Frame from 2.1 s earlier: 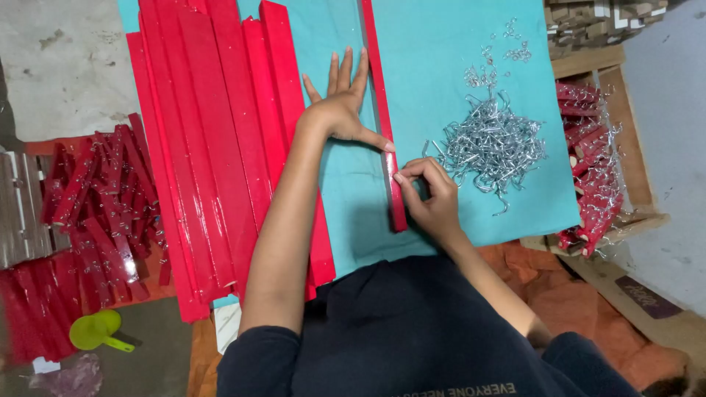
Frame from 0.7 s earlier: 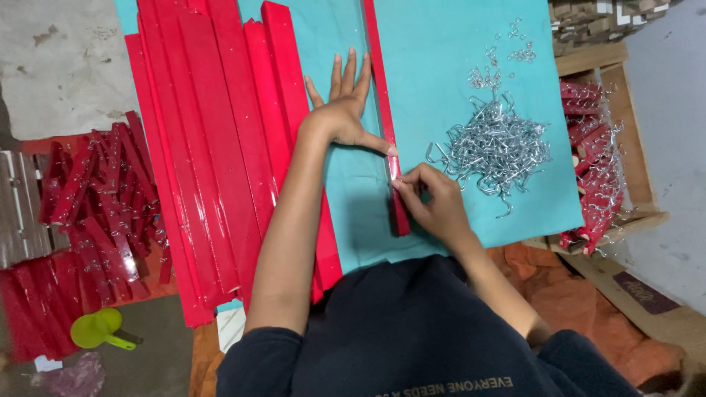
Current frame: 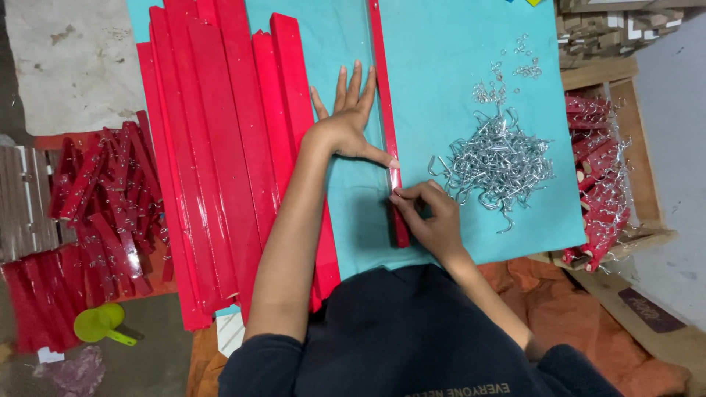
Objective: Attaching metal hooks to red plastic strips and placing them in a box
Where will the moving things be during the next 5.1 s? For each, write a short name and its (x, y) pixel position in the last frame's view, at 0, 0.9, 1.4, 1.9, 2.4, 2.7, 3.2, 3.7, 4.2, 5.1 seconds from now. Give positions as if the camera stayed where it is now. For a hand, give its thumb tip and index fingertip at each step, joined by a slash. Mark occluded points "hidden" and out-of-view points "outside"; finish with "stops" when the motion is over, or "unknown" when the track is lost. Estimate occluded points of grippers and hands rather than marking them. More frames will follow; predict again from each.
left hand: (398, 172)/(373, 69) (398, 171)/(374, 68) (398, 170)/(375, 68) (399, 169)/(375, 67) (397, 170)/(374, 69) (398, 170)/(375, 69) (397, 169)/(374, 69) (398, 169)/(375, 69) (395, 169)/(374, 70) (381, 174)/(373, 83)
right hand: (394, 197)/(398, 200) (401, 197)/(393, 188) (391, 199)/(397, 193) (397, 195)/(397, 192) (390, 198)/(400, 191) (398, 193)/(399, 194) (396, 185)/(411, 200) (403, 195)/(396, 193) (395, 187)/(409, 201) (454, 205)/(457, 204)

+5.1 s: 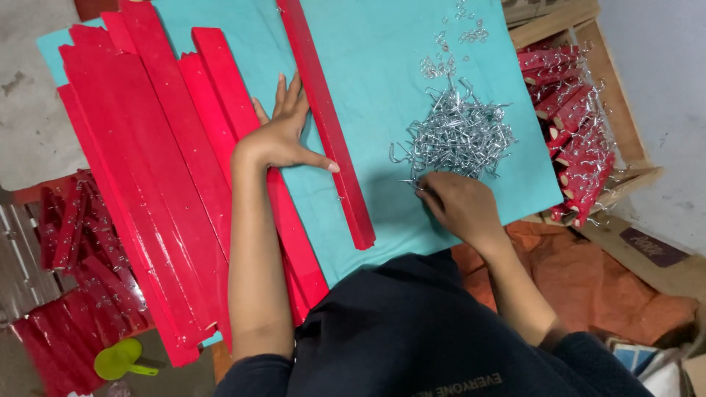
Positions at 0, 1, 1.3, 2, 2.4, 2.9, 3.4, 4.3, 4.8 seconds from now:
long red strip: (325, 119) (324, 123) (324, 123) (323, 121) (321, 110) (348, 130) (309, 59) (320, 97) (319, 98)
small metal screw eye: (339, 198) (325, 203) (325, 203) (325, 203) (330, 203) (348, 192) (325, 256) (326, 180) (319, 187)
metal screw hook: (417, 184) (377, 220) (377, 220) (364, 225) (386, 199) (455, 141) (455, 147) (383, 195) (373, 200)
left hand: (338, 174)/(313, 81) (334, 174)/(292, 76) (333, 174)/(293, 76) (334, 174)/(293, 76) (344, 147)/(347, 110) (345, 145)/(359, 118) outside (296, 35)/(284, 48) (293, 48)/(286, 45)
right hand: (419, 191)/(423, 189) (370, 222)/(373, 225) (372, 222)/(374, 226) (363, 226)/(364, 231) (379, 204)/(382, 206) (437, 142)/(434, 134) (436, 146)/(438, 149) (376, 198)/(376, 201) (367, 202)/(370, 206)

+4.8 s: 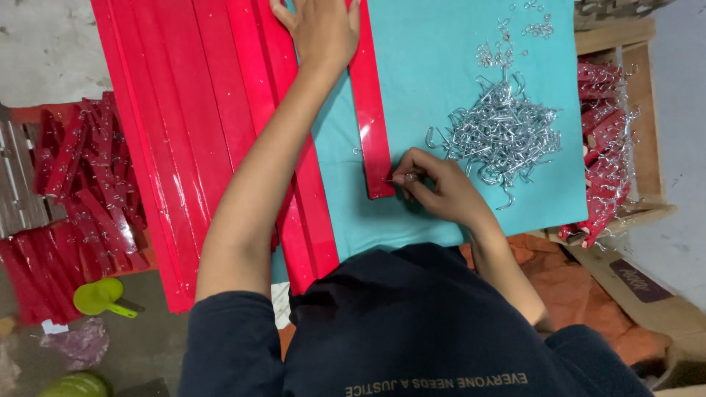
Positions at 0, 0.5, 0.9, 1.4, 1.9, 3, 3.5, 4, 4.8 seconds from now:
metal screw hook: (406, 179) (404, 176) (405, 178) (381, 179) (384, 175) (389, 194) stops
metal screw hook: hidden hidden hidden hidden hidden (397, 126) (398, 126) (392, 129) (380, 125)
left hand: (348, 3)/outside outside/(345, 3) outside/(346, 10) outside (356, 16)/outside (382, 128)/(365, 46) (382, 129)/(365, 46) (378, 136)/(364, 47) (386, 143)/(362, 48)
right hand: (400, 179)/(402, 184) (401, 179)/(402, 183) (400, 178)/(402, 184) (386, 180)/(385, 183) (392, 192)/(399, 172) (396, 124)/(399, 127) (397, 124)/(399, 127) (391, 125)/(394, 134) (386, 128)/(371, 124)

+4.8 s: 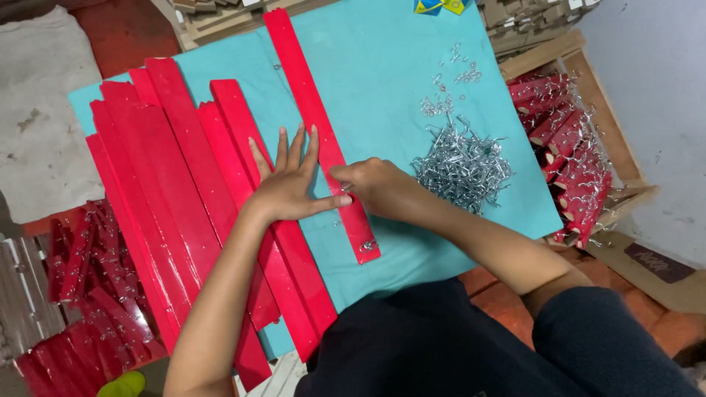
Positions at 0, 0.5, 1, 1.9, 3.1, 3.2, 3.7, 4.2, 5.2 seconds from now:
long red strip: (322, 135) (324, 143) (321, 145) (328, 140) (333, 152) (335, 150) (331, 149) (334, 164) (333, 161)
small metal screw eye: (336, 224) (336, 224) (336, 224) (337, 218) (342, 227) (343, 224) (339, 225) (340, 241) (340, 241)
metal screw hook: (368, 245) (368, 245) (368, 245) (382, 231) (385, 244) (384, 243) (377, 246) (375, 265) (375, 265)
metal screw hook: (346, 187) (351, 186) (344, 192) (367, 174) (364, 190) (364, 189) (362, 191) (355, 211) (355, 211)
metal screw hook: hidden hidden hidden hidden hidden hidden hidden (399, 194) (343, 146)
left hand: (352, 206)/(315, 130) (347, 220)/(316, 129) (346, 221)/(314, 129) (344, 194)/(311, 141) (345, 169)/(324, 183) (344, 169)/(324, 183) (340, 173)/(321, 187) (327, 192)/(320, 185) (336, 192)/(324, 139)
right hand: (352, 190)/(338, 189) (353, 189)/(337, 178) (349, 193)/(346, 193) (360, 182)/(366, 186) (373, 194)/(365, 194) (364, 193)/(365, 198) (377, 208)/(386, 188) (412, 200)/(413, 196) (343, 146)/(357, 160)

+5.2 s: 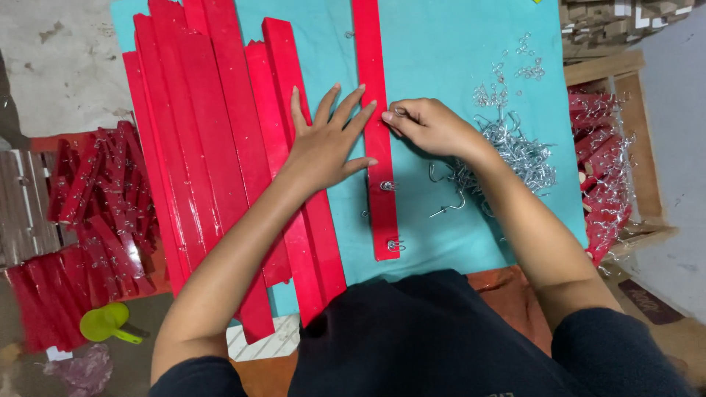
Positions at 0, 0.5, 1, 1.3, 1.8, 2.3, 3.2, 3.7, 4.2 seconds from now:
metal screw hook: (394, 115) (389, 116) (383, 111) (382, 113) (379, 119) stops
metal screw hook: hidden hidden hidden hidden (429, 179) (429, 70) (385, 44) (369, 46) (373, 49)
left hand: (372, 162)/(372, 104) (372, 162)/(372, 103) (371, 164)/(362, 88) (379, 163)/(365, 92) stops
right hand: (389, 116)/(400, 133) (385, 117)/(399, 135) (381, 115)/(391, 133) (376, 114)/(397, 131) (435, 185)/(446, 179) (415, 78)/(437, 75) (382, 50)/(392, 53) (375, 57)/(382, 54) unknown

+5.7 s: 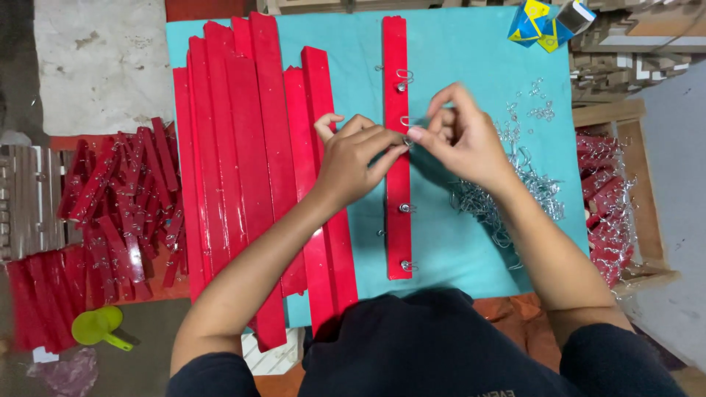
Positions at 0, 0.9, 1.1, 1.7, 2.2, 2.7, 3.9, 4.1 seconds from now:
long red strip: (397, 150) (393, 147) (394, 146) (392, 145) (394, 149) (410, 131) outside outside
metal screw hook: (408, 266) (408, 266) (408, 266) (408, 266) (408, 266) (407, 268) (625, 215) (639, 175)
metal screw hook: (407, 208) (407, 208) (407, 208) (407, 208) (407, 208) (412, 212) outside (704, 173)
metal screw hook: (406, 143) (406, 143) (406, 143) (406, 143) (406, 143) (424, 142) outside outside
metal screw hook: (404, 81) (404, 81) (404, 81) (404, 81) (404, 81) (438, 62) outside outside
metal screw hook: (409, 125) (411, 26) (411, 27) (398, 20) (397, 25) outside outside outside
left hand: (404, 148)/(403, 145) (396, 144)/(399, 130) (397, 145)/(398, 131) (399, 144)/(398, 126) (405, 163)/(379, 117) (412, 164)/(392, 158) (702, 226)/(686, 227) (686, 187)/(667, 190)
right hand: (416, 130)/(440, 116) (417, 3)/(421, 34) (417, 2)/(420, 35) (403, 16)/(402, 33) (398, 13)/(413, 38) (437, 14)/(448, 24) outside outside

